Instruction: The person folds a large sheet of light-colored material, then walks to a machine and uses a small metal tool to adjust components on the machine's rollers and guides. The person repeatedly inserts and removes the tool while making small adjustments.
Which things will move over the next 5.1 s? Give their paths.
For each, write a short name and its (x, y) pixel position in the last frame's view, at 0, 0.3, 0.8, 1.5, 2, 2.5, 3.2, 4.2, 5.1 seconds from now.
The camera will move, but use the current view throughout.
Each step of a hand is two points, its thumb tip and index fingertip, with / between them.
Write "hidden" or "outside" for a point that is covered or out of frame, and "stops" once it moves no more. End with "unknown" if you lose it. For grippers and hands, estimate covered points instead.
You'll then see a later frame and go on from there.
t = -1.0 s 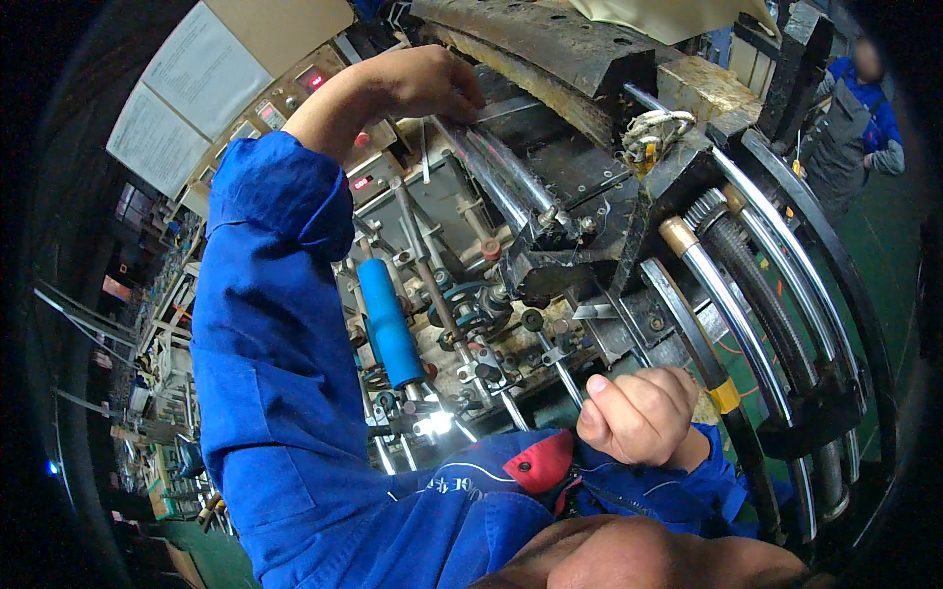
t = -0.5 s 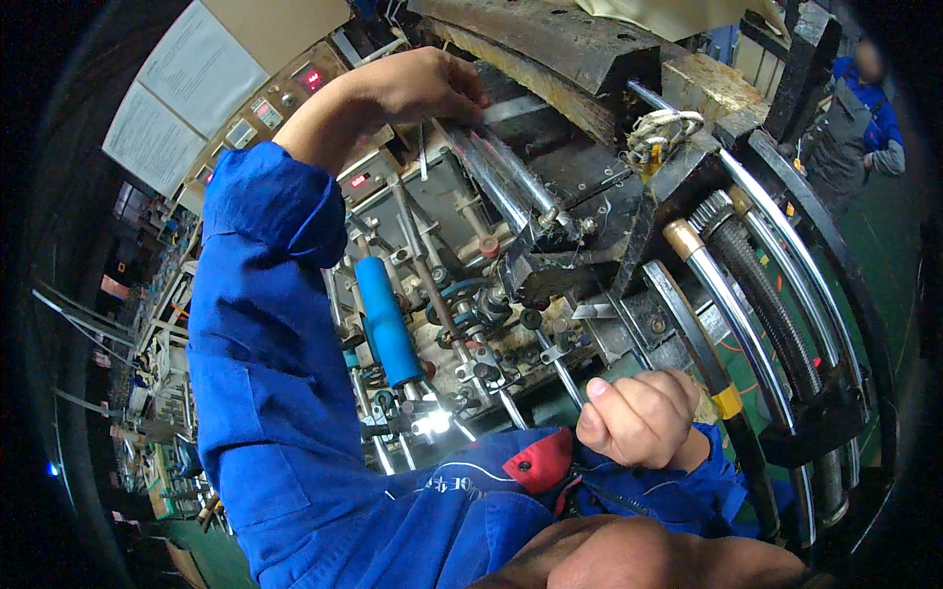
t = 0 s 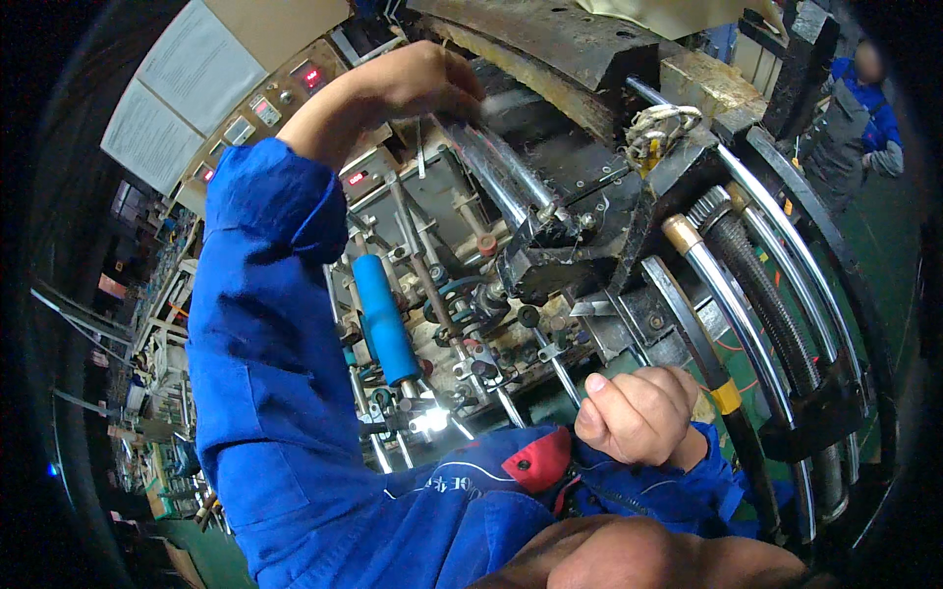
left hand: (469, 112)/(471, 102) (470, 114)/(470, 108) (464, 105)/(463, 99) (472, 104)/(478, 99) (484, 112)/(484, 111) (373, 126)/(388, 104) (473, 428)/(449, 427) (539, 99)/(521, 120) (564, 130)/(562, 123)
right hand: (585, 404)/(592, 381) (584, 402)/(593, 380) (583, 401)/(592, 379) (582, 404)/(591, 382) (584, 405)/(593, 383) (593, 387)/(605, 361) (551, 395)/(550, 385) (622, 329)/(622, 326) (620, 336)/(628, 323)

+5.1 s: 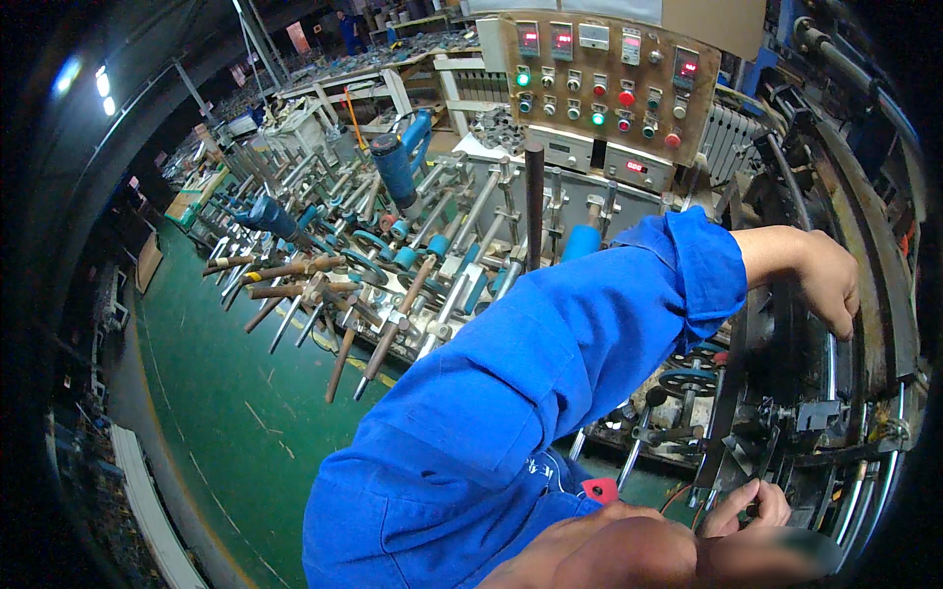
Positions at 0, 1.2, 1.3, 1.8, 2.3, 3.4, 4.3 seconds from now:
left hand: (841, 340)/(835, 326) (837, 340)/(833, 325) (838, 341)/(836, 326) (838, 342)/(834, 332) (841, 348)/(833, 331) (848, 293)/(825, 276) (810, 188)/(799, 204)

